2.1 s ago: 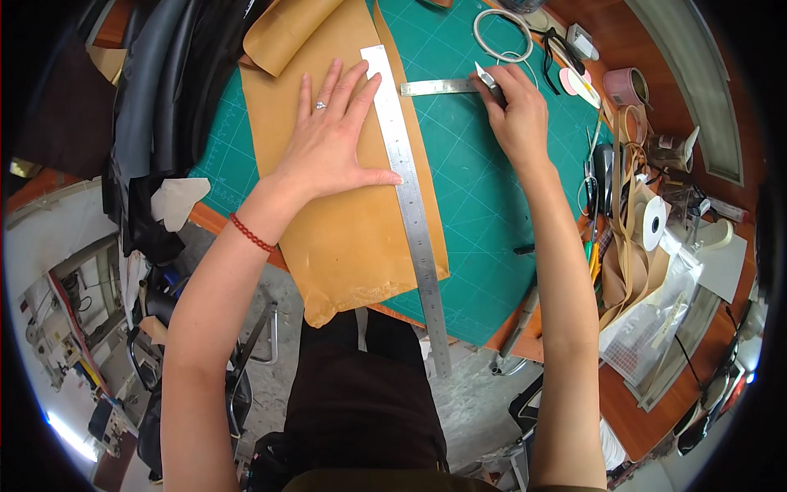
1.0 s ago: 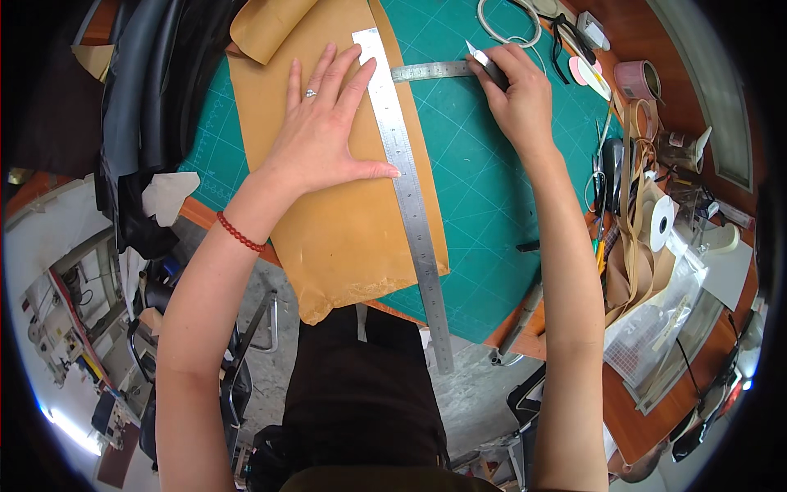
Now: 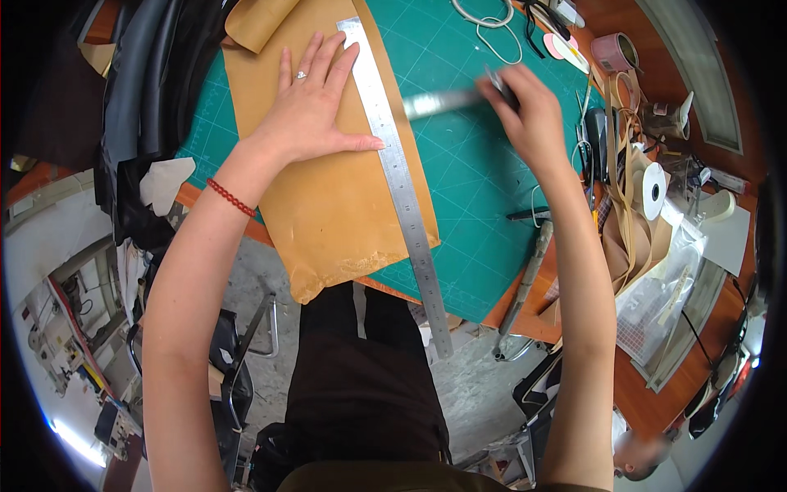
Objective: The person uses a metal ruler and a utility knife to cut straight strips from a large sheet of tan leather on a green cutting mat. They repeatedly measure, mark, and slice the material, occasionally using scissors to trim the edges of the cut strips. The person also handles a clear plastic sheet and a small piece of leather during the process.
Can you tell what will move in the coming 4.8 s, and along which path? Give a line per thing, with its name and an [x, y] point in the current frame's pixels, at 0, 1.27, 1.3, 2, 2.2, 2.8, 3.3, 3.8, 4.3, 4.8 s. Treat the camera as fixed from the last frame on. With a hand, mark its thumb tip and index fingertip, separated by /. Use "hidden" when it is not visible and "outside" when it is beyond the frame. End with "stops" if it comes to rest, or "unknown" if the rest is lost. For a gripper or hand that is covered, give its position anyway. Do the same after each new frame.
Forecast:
short steel ruler: [453, 100] [466, 198] [465, 199] [529, 140] stops
black utility knife: [502, 89] [508, 197] [505, 197] [583, 182] [540, 196] [379, 32] [389, 40] [377, 41] [408, 133] [408, 134]
right hand: [486, 93]/[492, 86] [503, 201]/[500, 187] [501, 201]/[498, 186] [581, 147]/[563, 137] [513, 170]/[509, 169] [399, 71]/[391, 28] [402, 65]/[397, 32] [396, 78]/[389, 37] [432, 194]/[421, 131] [432, 193]/[419, 140]

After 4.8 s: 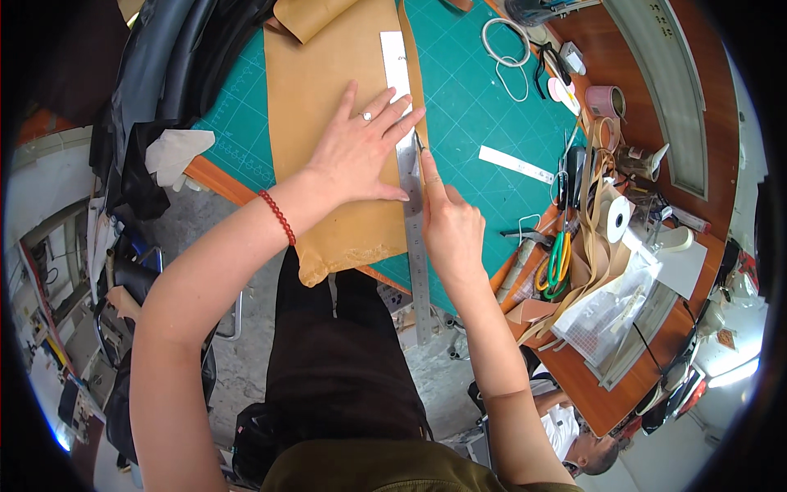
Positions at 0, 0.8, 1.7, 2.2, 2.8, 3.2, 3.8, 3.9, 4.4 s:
black utility knife: [419, 145] [425, 222] [486, 324] [491, 349] [508, 364] [538, 345] [530, 309] [530, 310] [541, 291]
narrow tan leather strip: hidden [415, 100] [410, 56] [428, 141] [459, 300] [545, 233] [554, 230] [552, 231] [560, 214]
left hand: [402, 187]/[419, 108] [402, 227]/[432, 149] [437, 138]/[443, 129] [462, 338]/[469, 335] [462, 287]/[463, 283] [599, 140]/[598, 123] [321, 219]/[334, 166] [256, 218]/[252, 173] [191, 292]/[184, 279]
right hand: [431, 199]/[429, 152] [434, 268]/[433, 226] [478, 342]/[490, 328] [472, 359]/[470, 347] [499, 369]/[491, 360] [529, 345]/[524, 346] [522, 313]/[532, 313] [523, 314]/[532, 315] [537, 296]/[544, 296]

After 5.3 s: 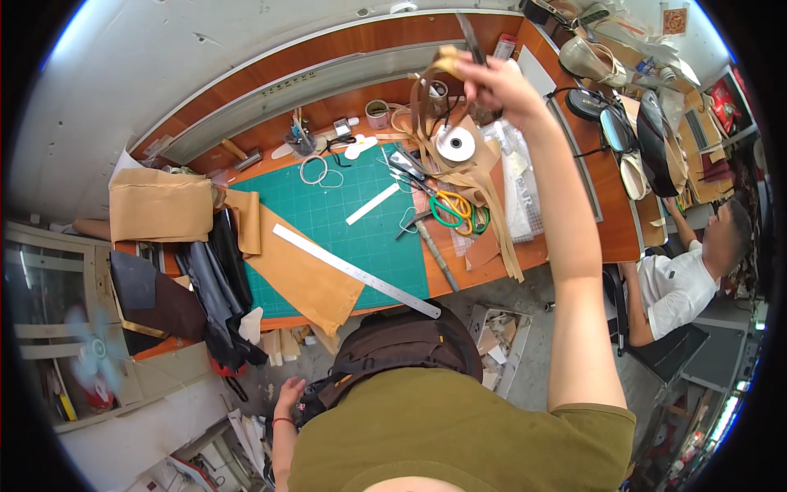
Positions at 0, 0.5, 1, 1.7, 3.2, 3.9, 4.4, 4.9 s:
tan leather sheet: [299, 278] [299, 278] [299, 278] [299, 265] [290, 257] [302, 255] [308, 259] [299, 259]
long steel ruler: [353, 272] [353, 272] [359, 273] [369, 229] [376, 224] stops
black utility knife: [472, 43] [559, 183] [436, 305] [445, 286] [414, 298] [390, 284] [387, 286] [380, 287]
narrow tan leather strip: [428, 86] [495, 169] [505, 191] stops
left hand: [305, 380]/[297, 376] [305, 387]/[302, 383] [301, 350]/[302, 347] [347, 311]/[353, 311] [370, 292]/[374, 288] [355, 296]/[363, 290] [368, 309]/[371, 317] [367, 322]/[367, 332]
right hand: [464, 69]/[455, 65] [550, 192]/[552, 200] [430, 312]/[441, 305] [440, 301]/[448, 288] [399, 307]/[401, 315] [369, 295]/[373, 298] [368, 294]/[370, 302] [363, 294]/[367, 300]

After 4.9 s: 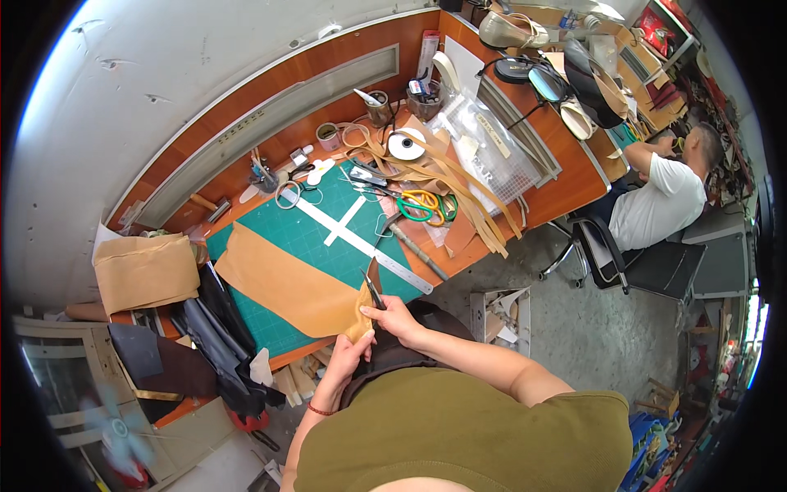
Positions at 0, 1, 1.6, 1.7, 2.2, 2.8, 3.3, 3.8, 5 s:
long steel ruler: [357, 242] [357, 242] [357, 242] [357, 242] [354, 234] [354, 231] [374, 258] [305, 273] [304, 279]
black utility knife: [374, 294] [418, 279] [370, 306] [373, 312] [418, 276] [432, 271] [487, 293] [381, 296] [380, 297]
left hand: [371, 330]/[373, 340] [346, 318]/[308, 290] [355, 321]/[311, 289] [356, 322]/[311, 290] [357, 322]/[312, 291] [328, 302]/[306, 277] unknown
right hand: [359, 305]/[364, 310] [401, 287]/[414, 293] [369, 323]/[369, 308] [372, 325]/[375, 316] [412, 290]/[417, 273] [422, 278]/[431, 274] [468, 296]/[474, 299] [371, 301]/[381, 302] [375, 310]/[378, 313]

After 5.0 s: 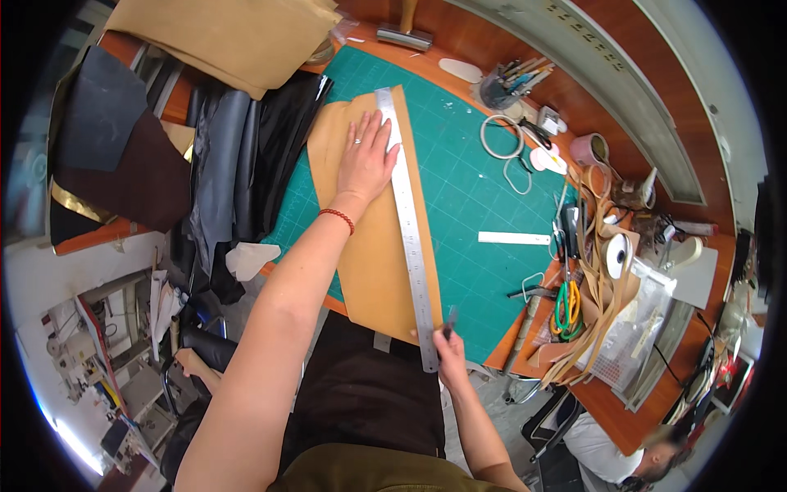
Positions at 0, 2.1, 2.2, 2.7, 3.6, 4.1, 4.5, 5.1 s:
long steel ruler: [409, 229] [408, 207] [408, 207] [408, 207] [408, 207] [409, 207] [417, 220] [414, 227]
short steel ruler: [514, 239] [423, 109] [431, 103] [426, 105] [429, 110] [459, 254] [466, 250] [457, 202]
black utility knife: [449, 325] [451, 102] [462, 98] [453, 100] [464, 105] [490, 253] [497, 249] [486, 197]
left hand: [394, 147]/[386, 121] [399, 165]/[386, 124] [400, 167]/[387, 124] [397, 167]/[388, 123] [395, 159]/[384, 115] [390, 134]/[373, 89] [410, 167]/[394, 112] [403, 190]/[386, 114]
right hand: [432, 331]/[429, 332] [449, 113]/[453, 108] [453, 105]/[457, 99] [452, 106]/[453, 97] [459, 113]/[461, 104] [489, 251]/[487, 240] [495, 250]/[493, 240] [485, 202]/[483, 193]

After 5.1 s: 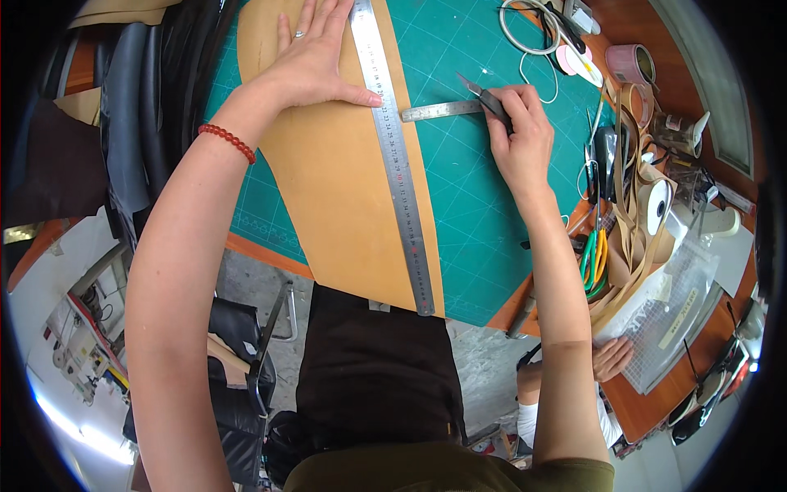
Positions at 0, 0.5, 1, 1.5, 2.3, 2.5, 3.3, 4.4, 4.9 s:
short steel ruler: [448, 109] [444, 108] [441, 109] [450, 91] outside outside [505, 55] stops
black utility knife: [491, 103] [486, 101] [483, 103] [502, 88] outside outside outside [420, 219] [389, 32]
right hand: [489, 110]/[487, 97] [485, 109]/[483, 98] [485, 111]/[481, 98] [493, 91]/[495, 78] outside outside [380, 6]/outside [433, 266]/[428, 219] [387, 48]/[402, 31]

